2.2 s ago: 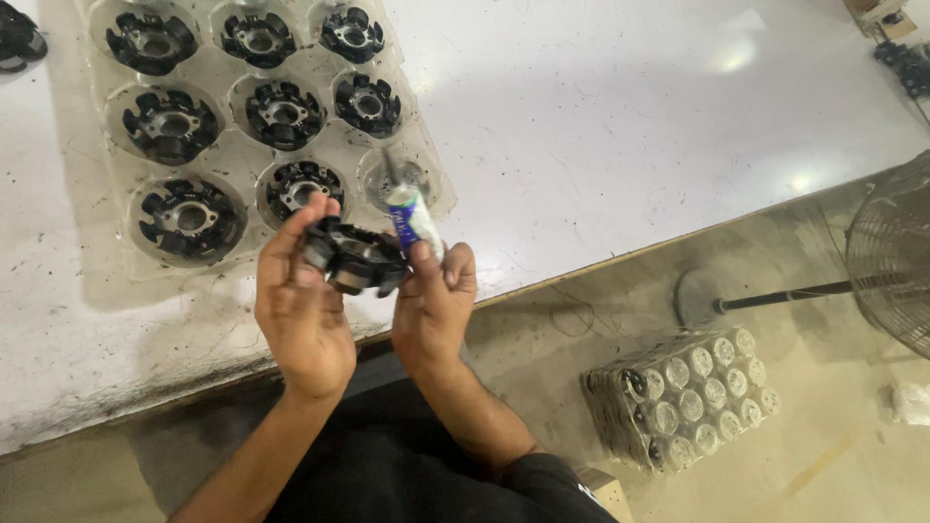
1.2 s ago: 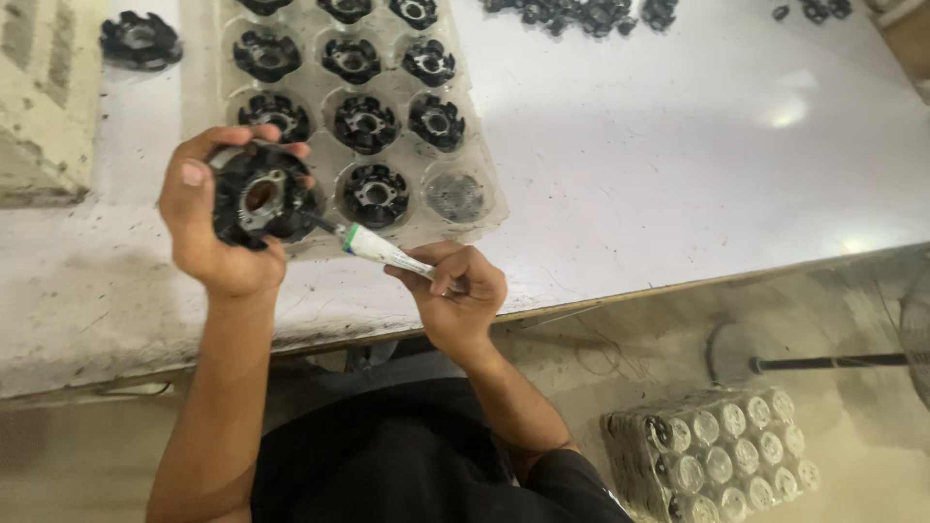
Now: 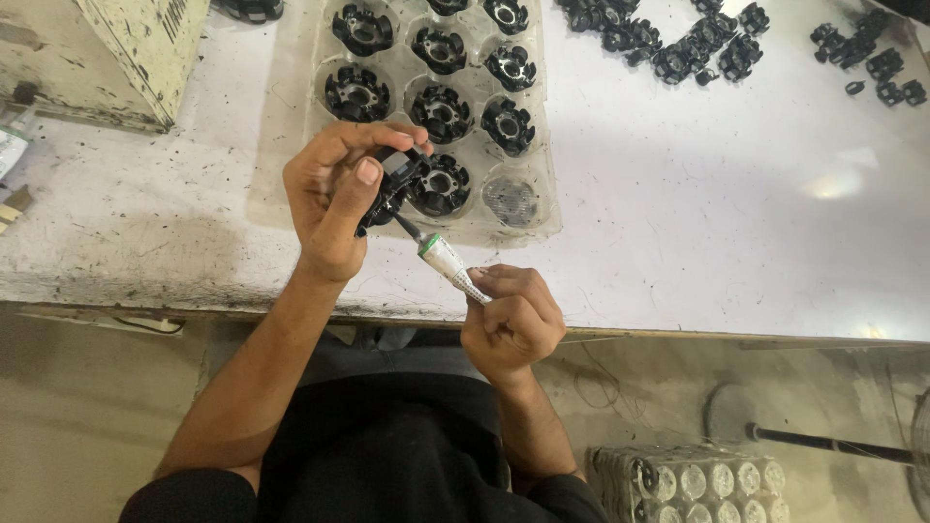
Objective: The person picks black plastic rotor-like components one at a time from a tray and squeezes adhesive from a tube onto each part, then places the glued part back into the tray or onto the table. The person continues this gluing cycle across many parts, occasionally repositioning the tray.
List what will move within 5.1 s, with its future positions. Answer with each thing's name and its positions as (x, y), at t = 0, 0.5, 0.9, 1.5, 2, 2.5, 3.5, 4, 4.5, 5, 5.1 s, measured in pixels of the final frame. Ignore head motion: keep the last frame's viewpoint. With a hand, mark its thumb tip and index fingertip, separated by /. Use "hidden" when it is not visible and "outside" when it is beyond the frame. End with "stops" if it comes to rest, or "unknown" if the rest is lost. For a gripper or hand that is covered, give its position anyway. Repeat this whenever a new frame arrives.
white adhesive tube with nozzle: (448, 261) (464, 257) (460, 266) (458, 268) (549, 273) (553, 289) (551, 279) (495, 266) (475, 287) stops
black rotor with metal hub: (378, 186) (367, 183) (384, 197) (384, 198) (479, 159) (514, 198) stops
black rotor with metal hub: (507, 125) (507, 125) (507, 125) (507, 125) (507, 125) (494, 132) (439, 162) (395, 167) (392, 183) (393, 194) (391, 192)
left hand: (372, 165)/(399, 144) (312, 145)/(363, 129) (331, 158)/(385, 156) (334, 158)/(386, 160) (472, 116)/(486, 129) (524, 151)/(514, 143) (428, 187)/(417, 167) (352, 139)/(397, 123) (393, 185)/(421, 153) (415, 201)/(435, 169) (412, 194)/(433, 169)
right hand: (472, 281)/(495, 322) (476, 273)/(501, 317) (481, 279)/(504, 328) (481, 285)/(504, 331) (552, 290)/(582, 332) (554, 305)/(579, 341) (557, 297)/(581, 316) (497, 288)/(537, 311) (485, 297)/(517, 338) (498, 293)/(521, 341) (498, 293)/(522, 341)

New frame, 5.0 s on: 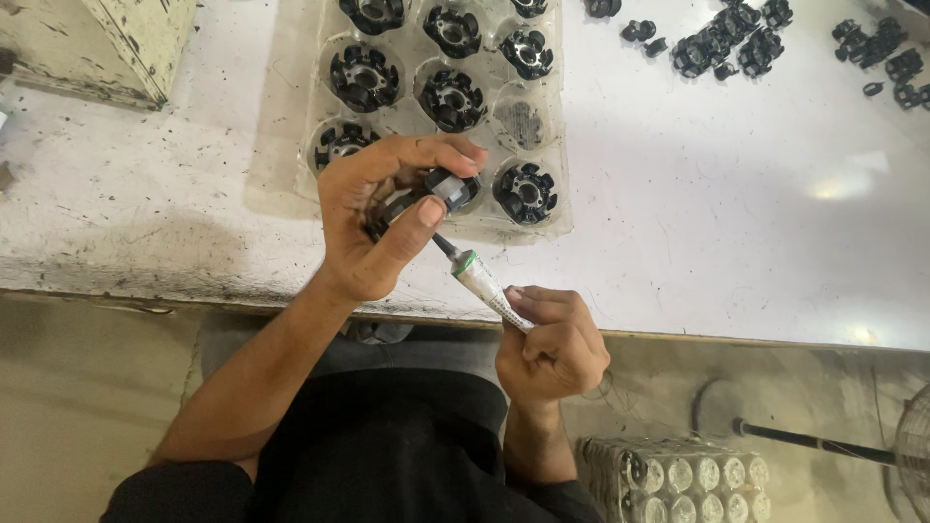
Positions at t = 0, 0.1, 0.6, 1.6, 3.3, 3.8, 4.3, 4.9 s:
white adhesive tube with nozzle: (482, 285) (483, 284) (484, 285) (489, 288) (541, 288) (532, 285) (509, 284) (522, 268)
black rotor with metal hub: (418, 200) (417, 199) (413, 192) (398, 207) hidden (524, 118) stops
black rotor with metal hub: (373, 10) (373, 10) (373, 10) hidden hidden hidden (372, 25) (345, 88)
left hand: (435, 202)/(456, 167) (431, 195)/(454, 168) (418, 179)/(441, 158) (345, 169)/(405, 157) unknown
right hand: (510, 296)/(534, 348) (510, 296)/(534, 347) (514, 302)/(534, 350) (511, 298)/(534, 354) (543, 300)/(565, 335) (536, 299)/(560, 331) (514, 300)/(539, 332) (531, 290)/(560, 297)

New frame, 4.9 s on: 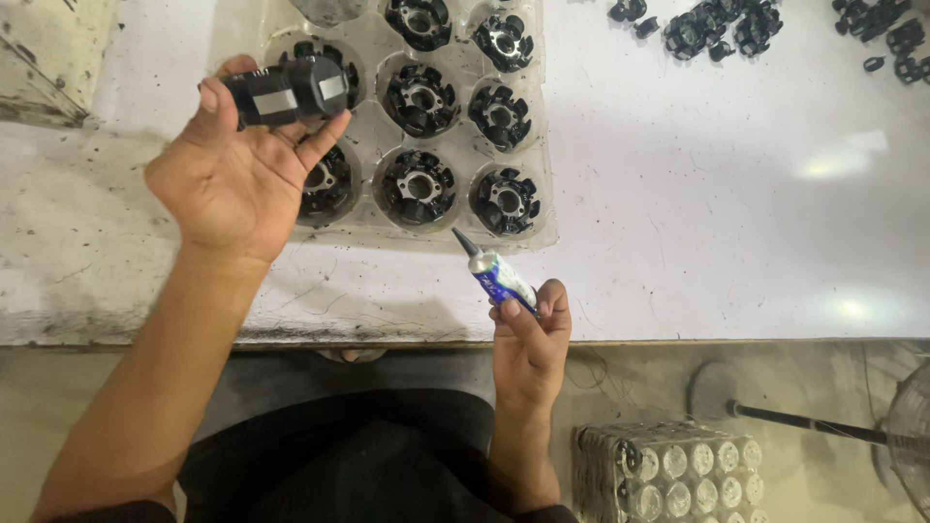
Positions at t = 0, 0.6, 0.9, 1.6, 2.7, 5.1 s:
white adhesive tube with nozzle: (501, 282) (466, 274) (433, 294) (423, 305) (448, 295) (451, 312)
black rotor with metal hub: (283, 93) (265, 149) (288, 193) (326, 222) (326, 212) outside
left hand: (210, 78)/(264, 70) (211, 159)/(260, 81) (291, 216)/(312, 151) (335, 249)/(360, 192) (254, 188)/(322, 152) unknown
right hand: (511, 306)/(543, 313) (468, 297)/(513, 332) (441, 312)/(485, 356) (464, 322)/(486, 377) (465, 304)/(492, 361) (459, 327)/(487, 357)

